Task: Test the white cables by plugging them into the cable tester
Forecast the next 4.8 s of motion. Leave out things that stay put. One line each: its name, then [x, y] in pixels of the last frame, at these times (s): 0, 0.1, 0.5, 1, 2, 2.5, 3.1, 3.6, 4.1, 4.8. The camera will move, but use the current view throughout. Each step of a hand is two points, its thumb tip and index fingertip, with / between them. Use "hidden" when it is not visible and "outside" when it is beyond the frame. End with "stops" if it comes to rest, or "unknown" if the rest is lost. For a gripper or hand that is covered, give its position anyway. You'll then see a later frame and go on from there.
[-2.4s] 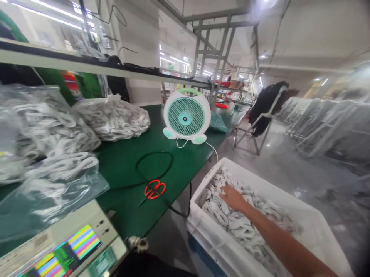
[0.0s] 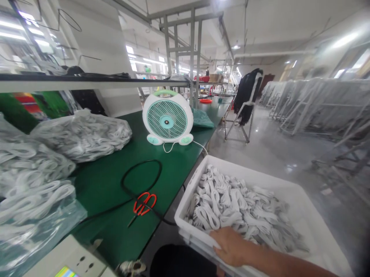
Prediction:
white plastic bin of cables: [249, 219] outside stops
bunch of coiled white cables: hidden hidden [197, 216] outside outside outside outside outside outside outside
right hand: [217, 250]/[214, 246] [209, 233]/[209, 226] [198, 221]/[197, 213] [160, 271]/[164, 265] outside outside outside outside outside outside

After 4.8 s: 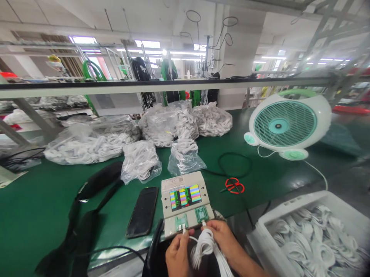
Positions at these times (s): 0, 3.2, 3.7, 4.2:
right hand: [203, 228]/[204, 235] [212, 220]/[213, 229] [182, 220]/[174, 211] [210, 217]/[209, 222]

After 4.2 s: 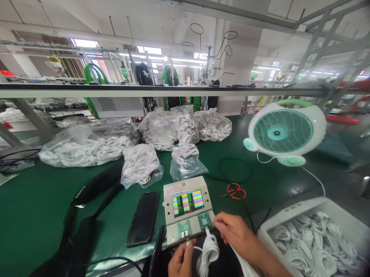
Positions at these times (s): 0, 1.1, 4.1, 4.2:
bunch of coiled white cables: [209, 253] [213, 255] [207, 272] [208, 270]
right hand: [215, 222]/[213, 228] [209, 230]/[204, 239] [207, 243]/[211, 256] [208, 238]/[211, 252]

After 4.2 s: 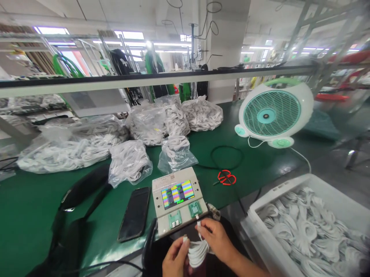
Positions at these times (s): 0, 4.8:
black shoulder bag: [74, 222] [76, 204]
left hand: [188, 240]/[186, 239] [62, 190]/[65, 188]

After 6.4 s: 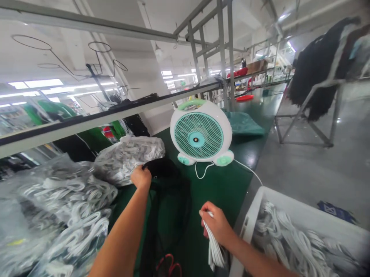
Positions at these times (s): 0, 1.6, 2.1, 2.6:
black shoulder bag: [165, 181] [161, 194] stops

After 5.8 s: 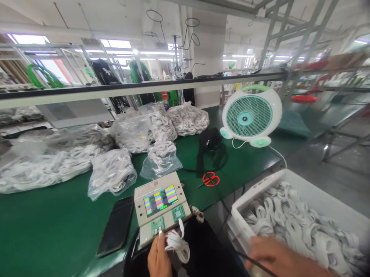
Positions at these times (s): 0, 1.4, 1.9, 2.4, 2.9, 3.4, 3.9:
bunch of coiled white cables: hidden outside outside [187, 259] [188, 253] [189, 250] [182, 253]
right hand: [258, 255]/[249, 258] [177, 246]/[173, 265] outside [185, 237]/[183, 237] [185, 229]/[184, 232] [186, 229]/[185, 231] [181, 226]/[182, 230]

